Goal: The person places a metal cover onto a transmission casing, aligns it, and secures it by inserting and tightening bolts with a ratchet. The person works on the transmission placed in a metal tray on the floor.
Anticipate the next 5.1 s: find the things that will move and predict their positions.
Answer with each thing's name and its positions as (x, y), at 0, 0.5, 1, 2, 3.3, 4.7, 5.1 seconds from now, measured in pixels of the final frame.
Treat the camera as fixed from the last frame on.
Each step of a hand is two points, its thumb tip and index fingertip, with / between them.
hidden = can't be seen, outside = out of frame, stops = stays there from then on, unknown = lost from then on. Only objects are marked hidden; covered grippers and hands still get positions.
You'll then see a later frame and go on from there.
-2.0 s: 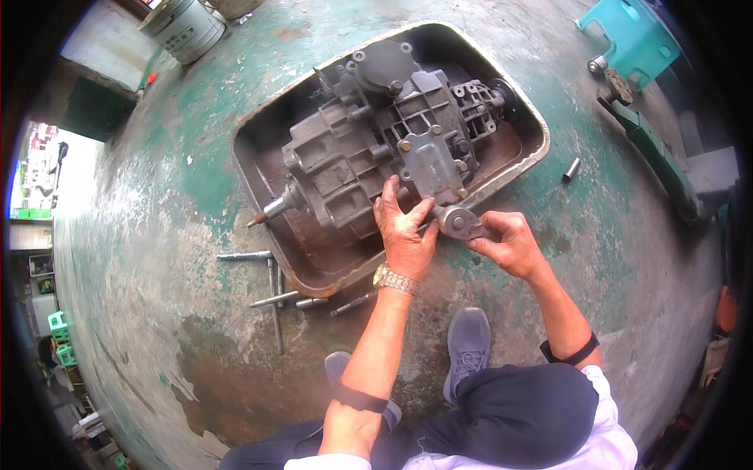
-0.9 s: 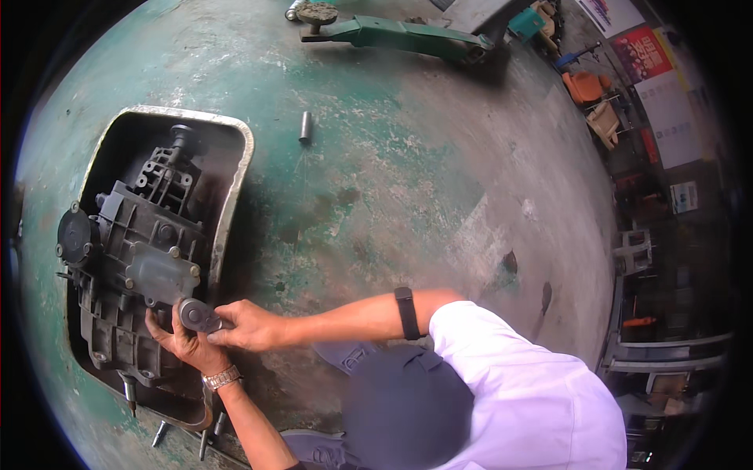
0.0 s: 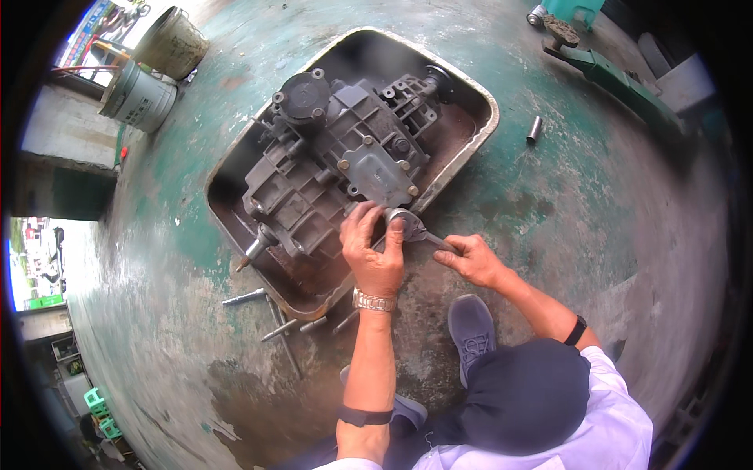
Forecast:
metal ratchet wrench with socket: (418, 233) (421, 227) (394, 224) (413, 230) (433, 220) (437, 209) (444, 206)
left hand: (398, 221)/(382, 209) (409, 222)/(397, 205) (378, 219)/(377, 207) (404, 219)/(394, 207) (415, 222)/(387, 211) (428, 217)/(388, 210) (425, 214)/(391, 208)
right hand: (435, 256)/(447, 259) (431, 211)/(434, 235) (409, 220)/(421, 234) (416, 247)/(429, 253) (466, 234)/(475, 227) (475, 256)/(476, 256) (490, 240)/(496, 238)

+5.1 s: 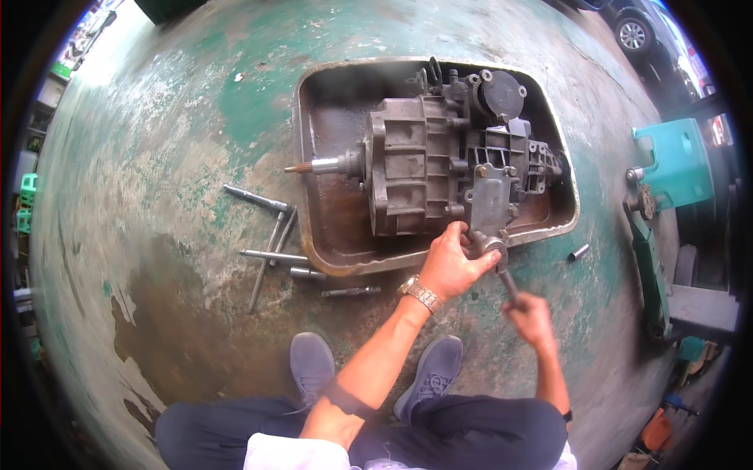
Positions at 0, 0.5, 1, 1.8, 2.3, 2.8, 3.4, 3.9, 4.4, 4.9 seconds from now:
metal ratchet wrench with socket: (500, 258) (511, 246) (477, 265) (503, 243) (508, 227) (521, 237) (500, 261) (498, 264) (494, 254) (515, 242)
left hand: (497, 256)/(464, 228) (498, 260)/(461, 230) (493, 252)/(461, 233) (497, 245)/(474, 228) (502, 241)/(479, 222) (503, 245)/(478, 226) (505, 253)/(474, 239) (492, 257)/(472, 240) (498, 257)/(470, 237) (503, 258)/(465, 229)
right hand: (505, 308)/(509, 309) (554, 244)/(551, 236) (436, 339)/(440, 339) (472, 320)/(474, 320) unknown

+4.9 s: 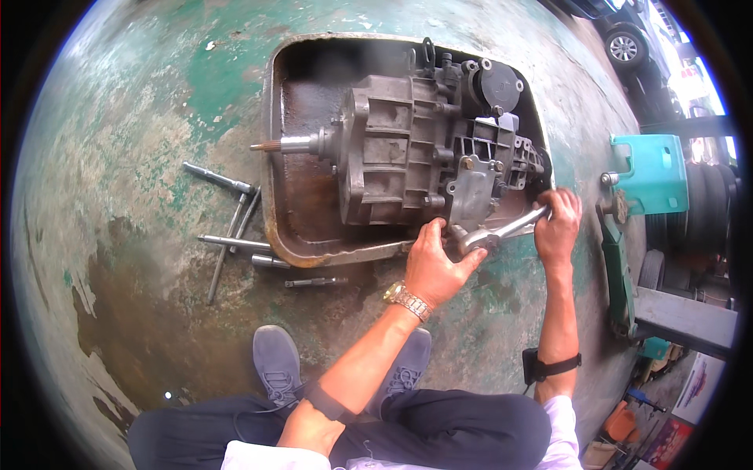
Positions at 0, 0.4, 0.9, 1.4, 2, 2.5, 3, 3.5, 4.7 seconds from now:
metal ratchet wrench with socket: (492, 237) (474, 247) (492, 240) (471, 247) (486, 236) (468, 247) (481, 247) (464, 248) (463, 245)
left hand: (481, 254)/(441, 220) (483, 252)/(445, 222) (484, 252)/(444, 220) (481, 255)/(444, 225) (481, 251)/(441, 224) (483, 255)/(446, 237) (479, 252)/(442, 226) stops
right hand: (546, 212)/(542, 202) (394, 342)/(392, 343) (547, 224)/(549, 219) (407, 325)/(406, 330) (551, 224)/(556, 220) (443, 312)/(446, 319) (527, 256)/(526, 247) (458, 299)/(460, 302) (413, 318)/(413, 324)

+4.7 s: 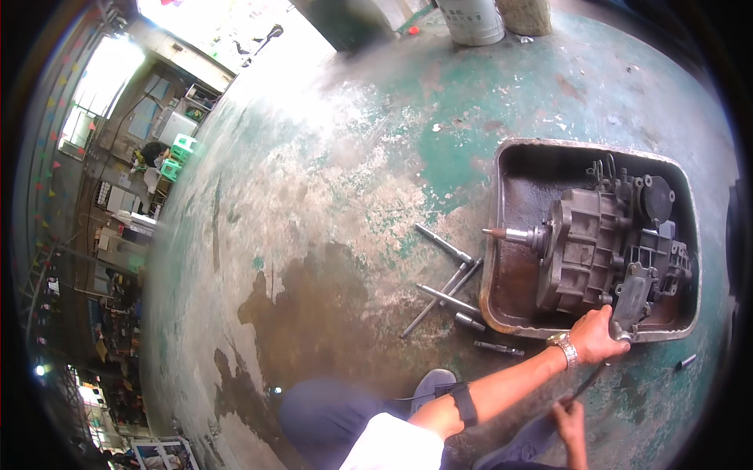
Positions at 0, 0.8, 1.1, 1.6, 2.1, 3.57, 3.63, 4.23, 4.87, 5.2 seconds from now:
metal ratchet wrench with socket: (618, 343) (630, 342) (611, 344) (628, 346) (619, 344) (622, 342) (624, 344) (625, 347) (642, 355) (646, 362)
left hand: (622, 346)/(606, 324) (622, 349)/(602, 330) (619, 350)/(600, 330) (622, 349)/(605, 320) (626, 348)/(605, 334) (626, 349)/(605, 324) (627, 349)/(606, 323) (629, 351)/(608, 323) (635, 356)/(611, 321) (633, 363)/(612, 323)
right hand: (557, 403)/(553, 409) (662, 351)/(664, 345) (530, 406)/(524, 412) (670, 353)/(674, 349) (574, 407)/(574, 411) (570, 407)/(570, 417) (604, 399)/(607, 407) (589, 395)/(588, 400) (672, 351)/(676, 349) (673, 342)/(675, 343)

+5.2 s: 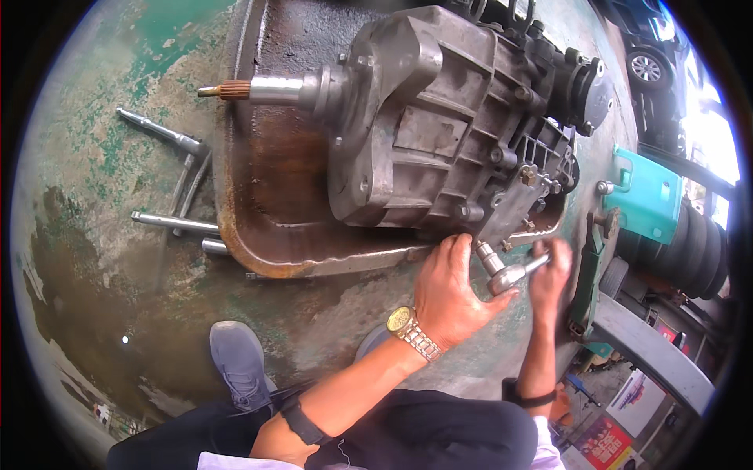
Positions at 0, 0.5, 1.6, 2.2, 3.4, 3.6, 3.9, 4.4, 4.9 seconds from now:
metal ratchet wrench with socket: (514, 275) (498, 294) (514, 281) (490, 285) (483, 269) (487, 270) (488, 269) stops
left hand: (506, 289)/(472, 235) (502, 299)/(472, 236) (503, 294)/(470, 234) (495, 297)/(466, 234) (485, 287)/(472, 278) (486, 286)/(474, 278) (484, 283)/(478, 275) (493, 282)/(476, 277) (493, 282)/(464, 251)
right hand: (538, 244)/(541, 246) (400, 350)/(391, 330) (519, 259)/(524, 262) (395, 340)/(387, 313) (466, 292)/(456, 293) (468, 287)/(464, 285) (473, 292)/(467, 289) (478, 291)/(454, 292) (511, 282)/(517, 279)

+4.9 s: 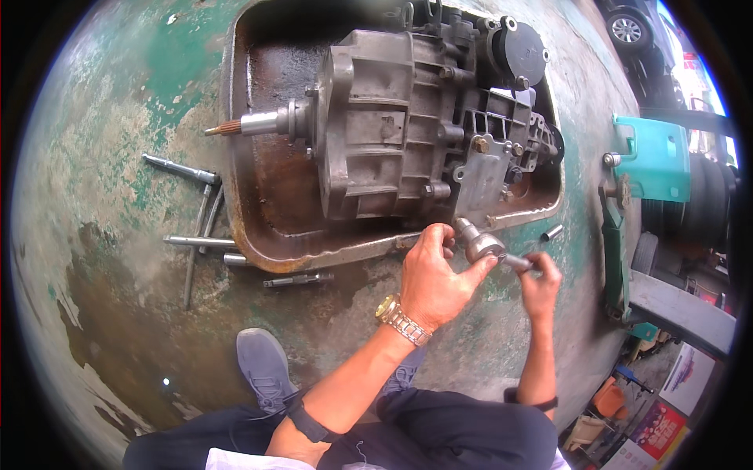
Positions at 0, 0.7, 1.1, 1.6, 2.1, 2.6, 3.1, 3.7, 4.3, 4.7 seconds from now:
metal ratchet wrench with socket: (494, 253) (490, 252) (492, 251) (497, 253) (507, 250) (501, 263) (527, 261) (506, 275) (527, 260) (502, 277)
left hand: (488, 260)/(453, 235) (494, 262)/(453, 222) (492, 262)/(449, 223) (498, 257)/(452, 219) (501, 256)/(452, 220) (505, 262)/(457, 223) (508, 266)/(457, 224) (503, 270)/(457, 222) (509, 266)/(457, 222) (499, 268)/(456, 227)
right hand: (521, 266)/(527, 262) (451, 304)/(445, 296) (444, 314)/(443, 311) (454, 291)/(456, 281) (523, 258)/(524, 258) (394, 355)/(388, 348) (557, 214)/(561, 217) (399, 337)/(396, 337) (548, 204)/(549, 200) (419, 327)/(420, 317)

